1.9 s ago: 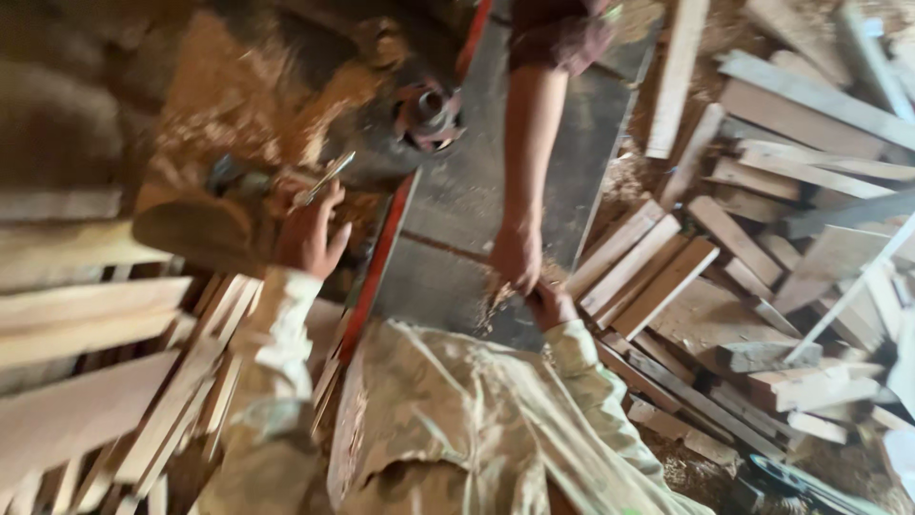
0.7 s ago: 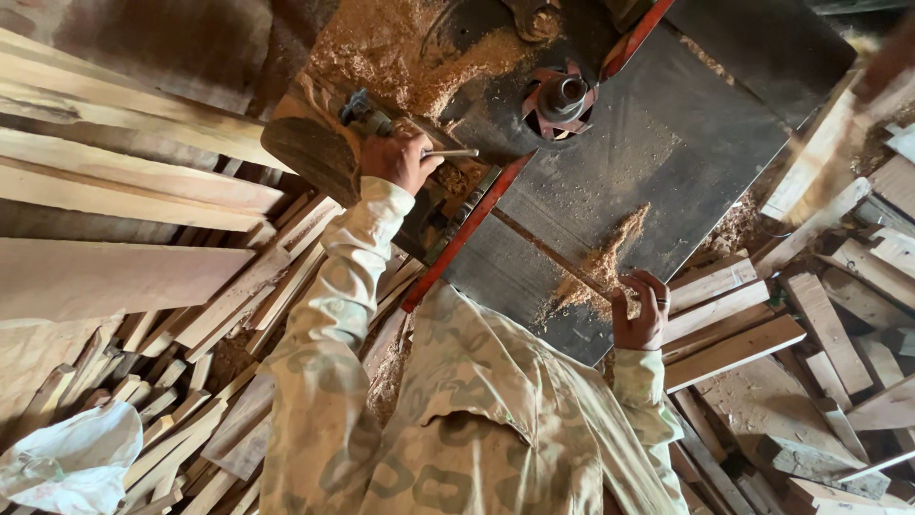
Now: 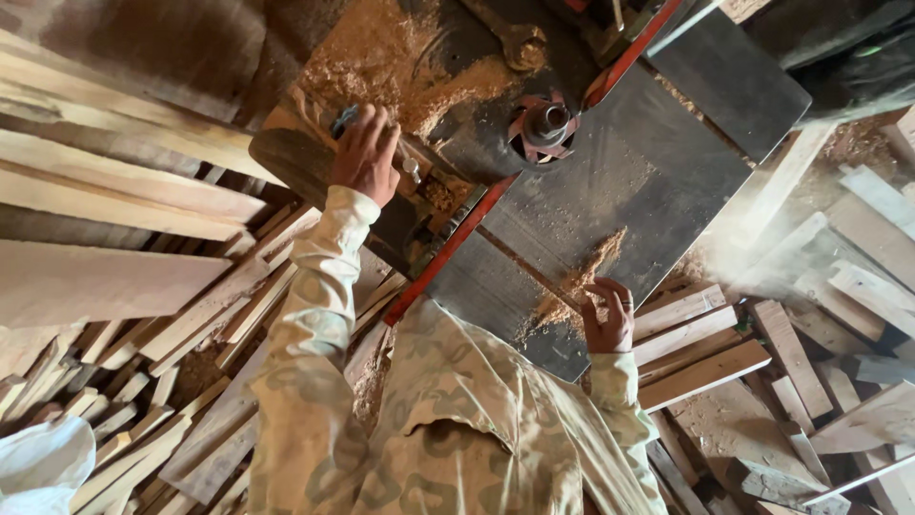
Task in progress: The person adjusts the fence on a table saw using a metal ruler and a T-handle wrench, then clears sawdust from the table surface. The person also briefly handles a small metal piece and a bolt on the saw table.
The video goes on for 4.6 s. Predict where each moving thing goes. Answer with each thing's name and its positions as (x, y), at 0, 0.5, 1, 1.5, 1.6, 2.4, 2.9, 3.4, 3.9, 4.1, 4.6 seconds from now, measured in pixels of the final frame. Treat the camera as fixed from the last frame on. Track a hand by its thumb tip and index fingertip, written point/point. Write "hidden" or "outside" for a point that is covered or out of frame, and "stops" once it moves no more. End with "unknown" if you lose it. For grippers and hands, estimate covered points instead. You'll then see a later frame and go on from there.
metal T-handle wrench: (400, 154) (419, 182) (412, 186) (417, 190) (415, 184) (418, 176) (427, 154) (413, 143) (403, 170) (402, 183) (409, 124)
left hand: (391, 164)/(391, 121) (436, 212)/(445, 193) (412, 244)/(422, 176) (428, 236)/(414, 195) (427, 211)/(413, 187) (426, 218)/(426, 164) (424, 175)/(417, 150) (402, 196)/(422, 151) (412, 196)/(402, 146) (400, 228)/(416, 173) (412, 130)/(408, 115)
right hand: (586, 299)/(589, 288) (571, 304)/(572, 295) (573, 306)/(573, 296) (567, 308)/(567, 298) (568, 307)/(568, 297) (568, 306)/(569, 298) (576, 305)/(577, 299) (570, 300)/(572, 290) (570, 317)/(572, 306) (557, 315)/(559, 303) (572, 319)/(573, 307)

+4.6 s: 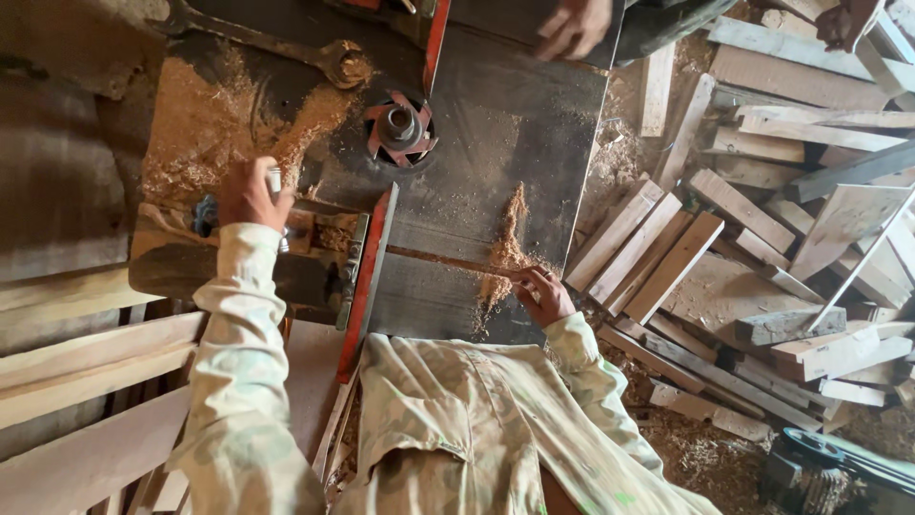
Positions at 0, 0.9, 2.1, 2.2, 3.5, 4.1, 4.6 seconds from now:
metal T-handle wrench: (274, 186) (300, 236) (277, 173) (285, 165) (277, 170) stops
left hand: (281, 190)/(269, 179) (316, 244)/(298, 227) (290, 180)/(264, 152) (291, 171)/(273, 151) (201, 187)/(201, 198) (201, 185)/(212, 196) (205, 197)/(218, 208)
right hand: (517, 287)/(513, 276) (517, 282)/(512, 267) (527, 280)/(524, 270) (534, 279)/(530, 271) (402, 158)/(387, 187) (412, 152)/(406, 183) (415, 158)/(407, 195)

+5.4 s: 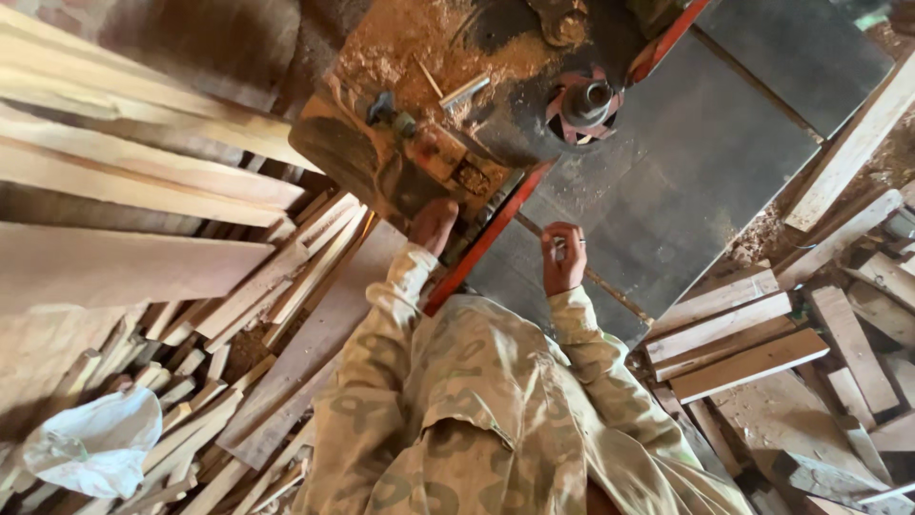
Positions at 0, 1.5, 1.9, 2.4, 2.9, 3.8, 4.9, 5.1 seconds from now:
left hand: (453, 191)/(447, 193) (451, 165)/(452, 150) (447, 166)/(437, 154) (431, 148)/(442, 146) (460, 165)/(460, 162) (448, 142)/(465, 151) (474, 193)/(476, 191) (463, 185)/(469, 210)
right hand: (547, 232)/(550, 232) (581, 302)/(580, 301) (589, 314)/(586, 316) (599, 283)/(595, 285) (563, 256)/(560, 258) (544, 253)/(542, 255) (521, 249)/(521, 252) (517, 248)/(516, 252)

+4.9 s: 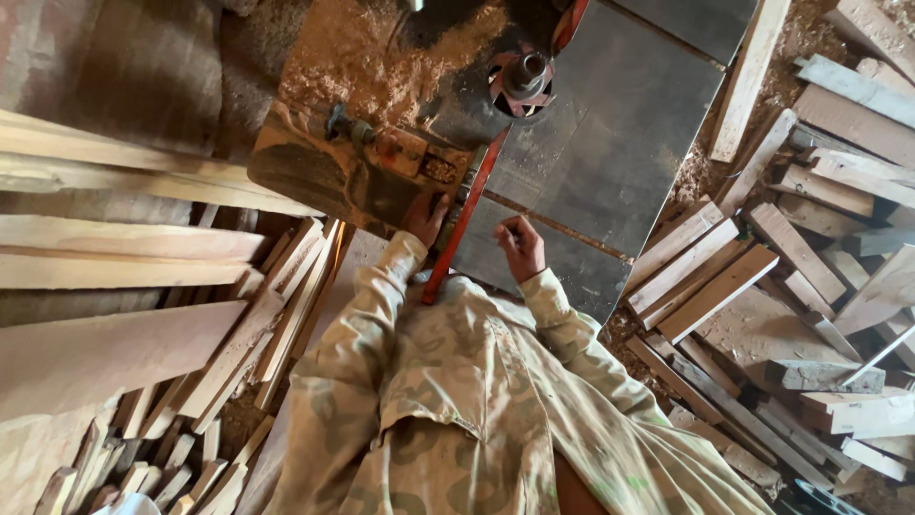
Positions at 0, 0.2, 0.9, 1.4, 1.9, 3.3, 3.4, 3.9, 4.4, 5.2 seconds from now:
left hand: (443, 183)/(443, 184) (432, 176)/(443, 201) (443, 186)/(448, 205) (443, 184)/(452, 186) (443, 181)/(445, 179) (340, 67)/(340, 96) (336, 59)/(342, 92) (364, 106)/(351, 82) (331, 78)/(341, 107) (344, 118)/(333, 131)
right hand: (500, 225)/(500, 229) (496, 226)/(496, 230) (501, 227)/(500, 231) (481, 224)/(485, 223) (477, 221)/(477, 210) (468, 194)/(458, 199) (467, 192)/(454, 197) (459, 208)/(444, 208) (451, 222)/(449, 217) (473, 236)/(457, 219)

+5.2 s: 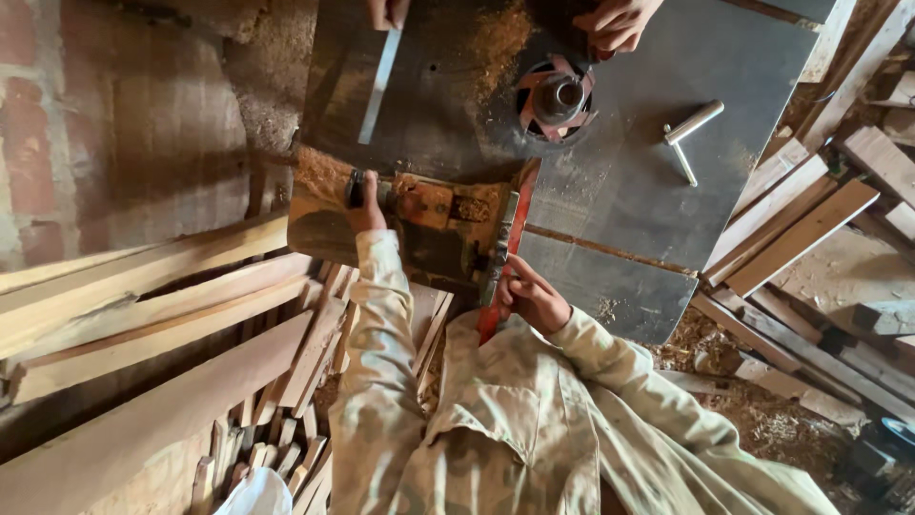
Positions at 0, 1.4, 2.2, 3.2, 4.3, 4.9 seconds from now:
red fence with metal bracket: (467, 227) (463, 228) (467, 235) (453, 238) (471, 251) (532, 298)
left hand: (368, 165)/(359, 170) (433, 194)/(441, 170) (431, 214)/(445, 176) (423, 183)/(433, 175) (412, 241)/(437, 197) (480, 256)/(508, 234)
right hand: (518, 285)/(500, 262) (501, 276)/(463, 300) (505, 282)/(475, 312) (494, 278)/(471, 269) (475, 312)/(465, 303) (547, 342)/(517, 340)

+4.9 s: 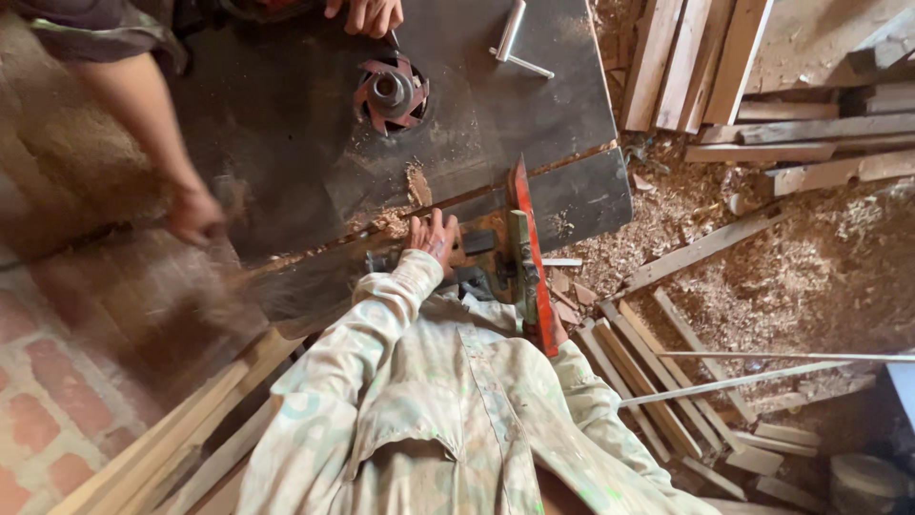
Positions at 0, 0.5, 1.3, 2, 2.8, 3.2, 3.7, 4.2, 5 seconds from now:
red fence with metal bracket: (493, 256) (524, 250) (529, 249) (518, 247) stops
left hand: (442, 249)/(451, 217) (482, 261)/(480, 216) (485, 230)/(486, 210) (368, 230)/(340, 232) (363, 224)/(362, 230) (379, 233)/(368, 219) (296, 287)/(275, 265) (323, 292)/(321, 293) (339, 292)/(289, 318)
right hand: (544, 281)/(520, 297) (578, 270)/(557, 284) (574, 252)/(547, 262) (615, 242)/(583, 249) (654, 243)/(631, 240) (668, 240)/(648, 234) (649, 235)/(628, 231) (502, 217)/(506, 205) (380, 228)/(380, 219)

